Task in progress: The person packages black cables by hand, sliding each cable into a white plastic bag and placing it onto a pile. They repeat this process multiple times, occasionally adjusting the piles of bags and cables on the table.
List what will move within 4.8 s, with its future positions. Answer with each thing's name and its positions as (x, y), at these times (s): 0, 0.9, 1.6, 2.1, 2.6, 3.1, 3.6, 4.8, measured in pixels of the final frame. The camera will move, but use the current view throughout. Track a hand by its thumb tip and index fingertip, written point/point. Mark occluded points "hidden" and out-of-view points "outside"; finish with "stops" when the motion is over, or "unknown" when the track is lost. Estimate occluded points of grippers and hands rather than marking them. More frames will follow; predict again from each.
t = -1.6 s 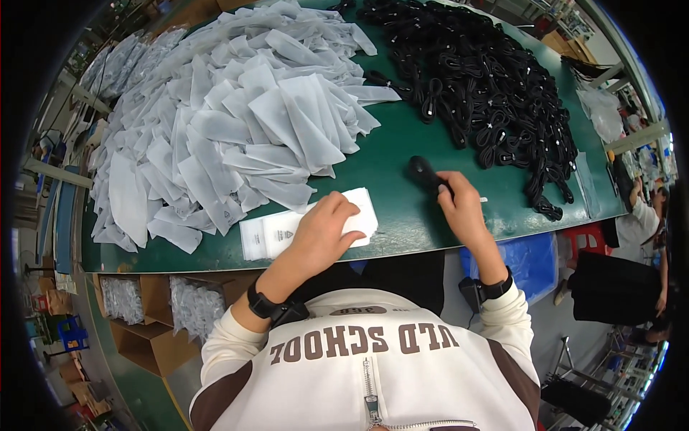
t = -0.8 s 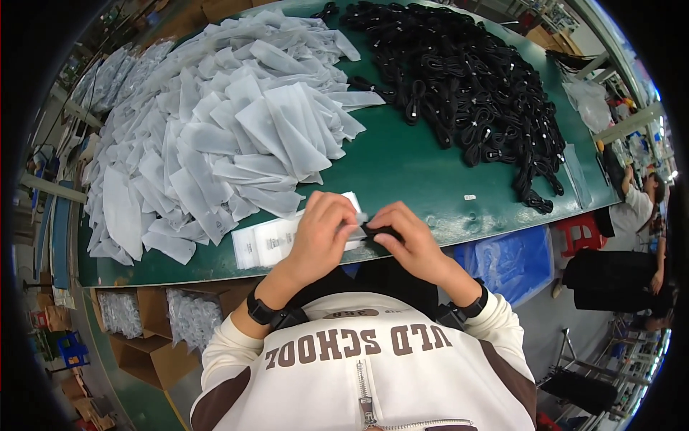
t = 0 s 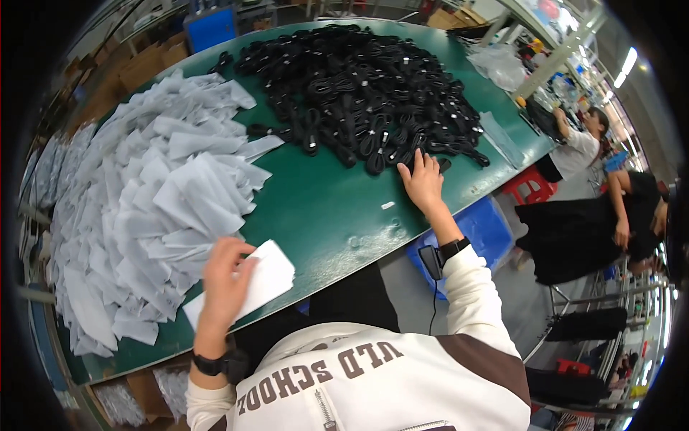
coiled black cable: hidden (377, 197) (310, 269) (317, 281) (285, 266) (288, 256) hidden hidden
coiled black cable: hidden (311, 223) (311, 223) (311, 223) (311, 223) (311, 223) (339, 209) (295, 272)
white plastic bag: (250, 282) (249, 285) (243, 288) (241, 290) (256, 282) (255, 276) (177, 211) hidden
left hand: (251, 262)/(247, 252) (279, 272)/(274, 270) (269, 269)/(266, 269) (280, 280)/(276, 279) (266, 257)/(262, 258) (272, 249)/(270, 251) (181, 215)/(175, 204) (288, 268)/(282, 267)
right hand: (401, 168)/(420, 150) (369, 208)/(373, 195) (342, 271)/(325, 267) (336, 288)/(318, 283) (315, 267)/(310, 274) (316, 259)/(315, 258) (350, 219)/(347, 200) (312, 269)/(303, 261)

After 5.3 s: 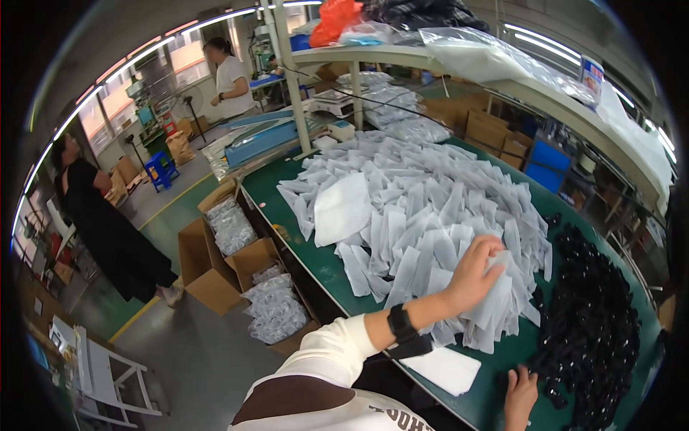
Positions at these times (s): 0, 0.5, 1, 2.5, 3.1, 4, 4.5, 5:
coiled black cable: (506, 369) (501, 368) (483, 392) (480, 374) hidden hidden hidden hidden
white plastic bag: (490, 289) (497, 304) (497, 304) (497, 304) hidden hidden hidden hidden
white plastic bag: (444, 366) (443, 354) (444, 361) (463, 363) (479, 262) hidden hidden hidden
left hand: (502, 274)/(502, 267) (447, 364)/(452, 359) (455, 375)/(454, 371) (472, 363)/(473, 359) (479, 233)/(480, 230) (459, 314)/(490, 287) (463, 315)/(495, 286) (405, 326)/(432, 299)
right hand: (513, 375)/(524, 367) (500, 377)/(510, 360) (480, 400)/(491, 383) (471, 383)/(490, 367) (473, 344)/(491, 321) (526, 301)/(537, 280) (541, 330)/(548, 313) (551, 332)/(555, 319)

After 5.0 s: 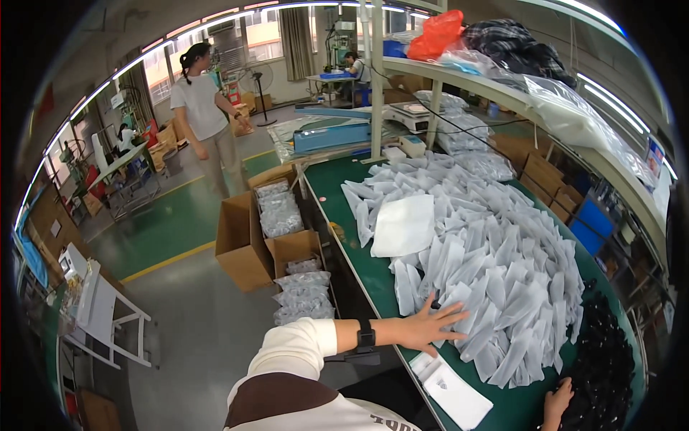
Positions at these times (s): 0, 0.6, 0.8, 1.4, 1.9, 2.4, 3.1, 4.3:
coiled black cable: hidden (539, 416) (517, 427) outside outside outside hidden hidden
white plastic bag: (458, 395) (458, 395) (459, 395) (453, 395) (463, 398) (459, 408) (510, 329) (494, 333)
left hand: (432, 357)/(465, 338) (454, 362)/(469, 350) (460, 411)/(472, 404) (465, 413)/(469, 411) (471, 422)/(474, 421) (472, 418)/(476, 417) (516, 314)/(518, 308) (467, 422)/(471, 421)
right hand: (554, 397)/(562, 386) (546, 408)/(554, 402) outside/(523, 425) outside outside outside/(483, 429) outside outside

